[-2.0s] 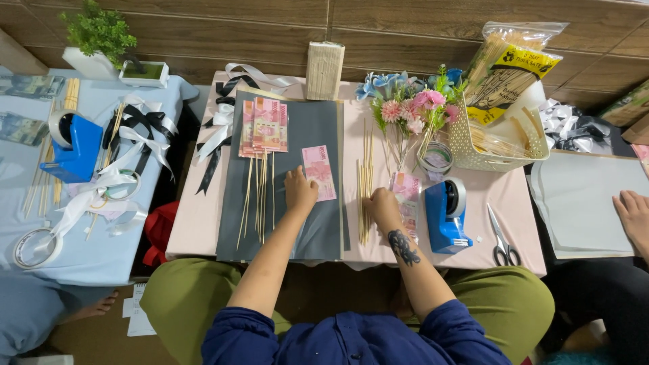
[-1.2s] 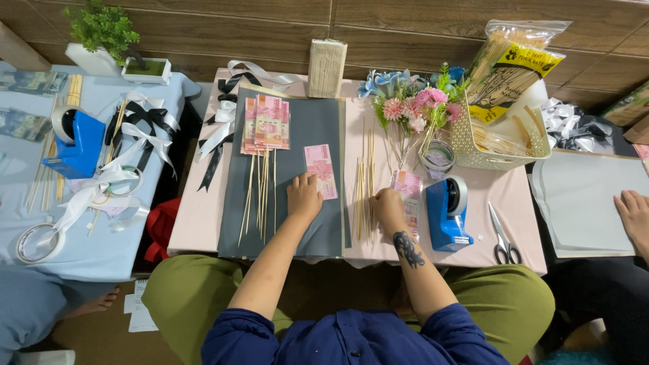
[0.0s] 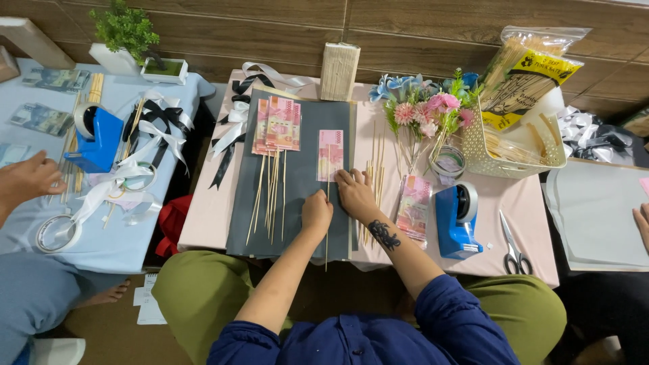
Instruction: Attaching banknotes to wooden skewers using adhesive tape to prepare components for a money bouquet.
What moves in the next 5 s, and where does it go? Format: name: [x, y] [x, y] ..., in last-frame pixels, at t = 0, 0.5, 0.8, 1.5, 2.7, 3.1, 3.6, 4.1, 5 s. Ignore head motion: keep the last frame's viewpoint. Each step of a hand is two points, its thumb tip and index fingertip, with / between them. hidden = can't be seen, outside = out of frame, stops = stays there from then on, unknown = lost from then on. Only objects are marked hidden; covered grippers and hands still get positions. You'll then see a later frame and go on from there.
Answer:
right hand: [342, 187]/[337, 176] [357, 210]/[356, 196] [455, 230]/[454, 220] [483, 247]/[474, 244] [488, 256]/[480, 263] [464, 267]/[458, 273] [368, 179]/[367, 177] [334, 142]/[331, 144] [330, 145]/[326, 145]

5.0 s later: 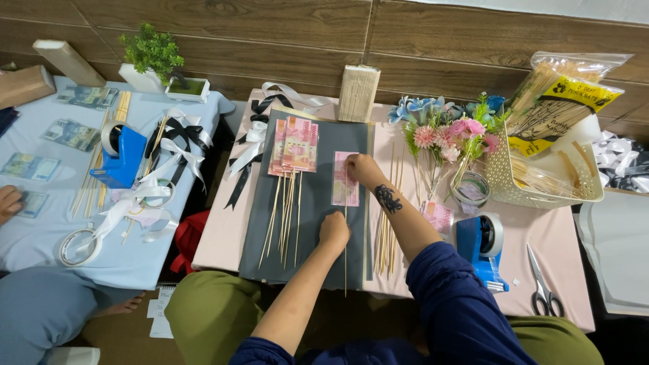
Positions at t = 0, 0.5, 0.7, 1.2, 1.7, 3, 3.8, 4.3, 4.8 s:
right hand: [350, 168]/[347, 168] [354, 167]/[348, 166] [349, 177]/[343, 172] [350, 179]/[342, 173] [407, 208]/[406, 191] [513, 291]/[509, 294] [511, 298]/[502, 302] [389, 241]/[387, 239] [345, 196]/[342, 197]

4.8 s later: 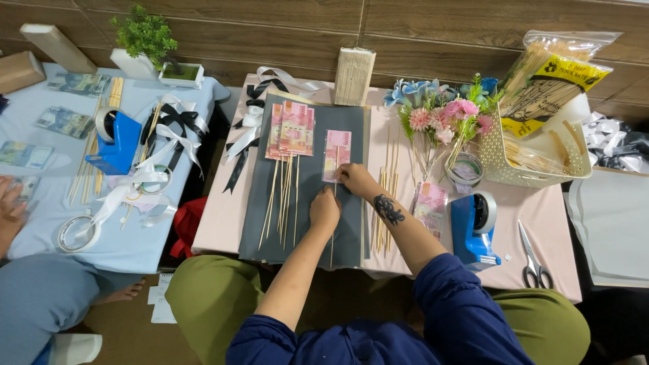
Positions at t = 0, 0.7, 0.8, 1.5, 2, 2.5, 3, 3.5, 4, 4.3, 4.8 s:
pink banknote: [337, 156] [337, 157] [337, 157] [337, 156] [340, 156] [335, 149] [333, 142] [308, 137] [310, 139] stops
wooden skewer: [335, 206] [334, 207] [334, 207] [334, 206] [337, 207] [323, 197] [322, 189] [303, 184] [306, 187] stops
left hand: [333, 199]/[331, 197] [334, 201]/[330, 196] [334, 201]/[330, 196] [335, 211]/[325, 202] [336, 206]/[334, 206] [325, 194]/[322, 199] [321, 191]/[316, 186] [299, 181]/[297, 178] [308, 184]/[301, 184] stops
right hand: [340, 177]/[338, 178] [339, 180]/[339, 177] [339, 179]/[338, 177] [343, 180]/[334, 183] [366, 205]/[355, 190] [422, 245]/[414, 239] [432, 252]/[423, 248] [425, 250]/[424, 238] [432, 248]/[428, 244] [444, 242]/[443, 236] [427, 245]/[429, 243]

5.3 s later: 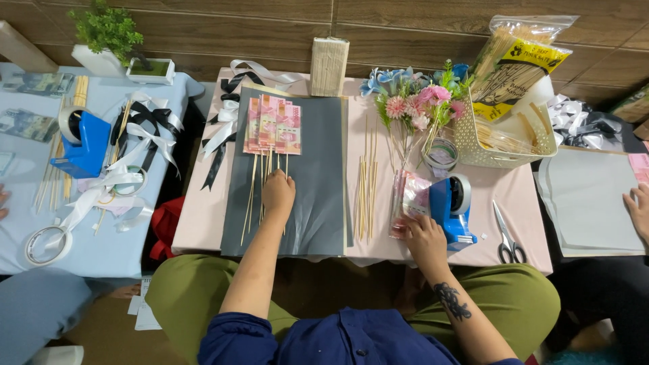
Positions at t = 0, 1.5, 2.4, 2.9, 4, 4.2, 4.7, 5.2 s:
pink banknote: [417, 198] [326, 162] [325, 160] [326, 151] stops
wooden skewer: hidden hidden [366, 189] [324, 188] [320, 196] [316, 206] stops
left hand: [287, 178]/[282, 179] [315, 170]/[306, 155] [340, 186]/[336, 181] [323, 192]/[322, 189] [319, 201]/[319, 200] [316, 207]/[314, 205] stops
right hand: [408, 227]/[408, 224] [369, 206]/[375, 208] [360, 212]/[362, 217] [337, 205]/[338, 207] [325, 185]/[324, 186] [332, 177]/[333, 176] [404, 197]/[403, 196] [472, 236]/[468, 232]

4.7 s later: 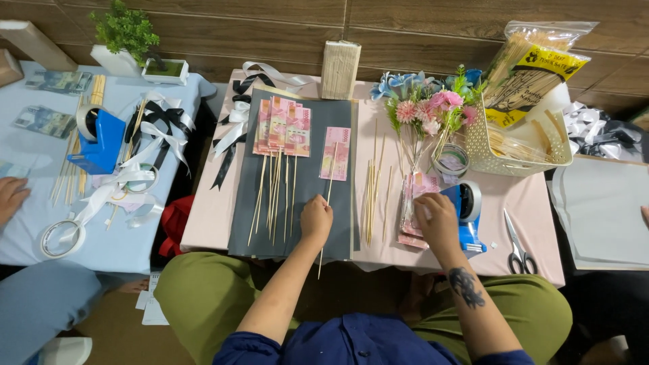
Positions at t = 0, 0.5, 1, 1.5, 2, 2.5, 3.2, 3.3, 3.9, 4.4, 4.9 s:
right hand: [415, 204]/[414, 203] [484, 245]/[480, 241] [489, 243]/[482, 244] [485, 254]/[486, 259] [483, 256]/[475, 258] [428, 259]/[421, 260] [343, 141]/[337, 143] stops

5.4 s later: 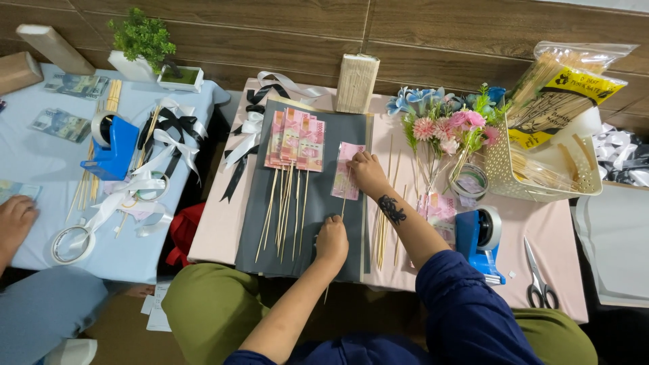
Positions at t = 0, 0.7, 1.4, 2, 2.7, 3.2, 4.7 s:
right hand: [353, 169]/[348, 166] [421, 202]/[413, 191] [507, 281]/[499, 278] [513, 288]/[509, 290] [477, 301]/[470, 301] [377, 212]/[377, 210] [352, 192]/[351, 191]

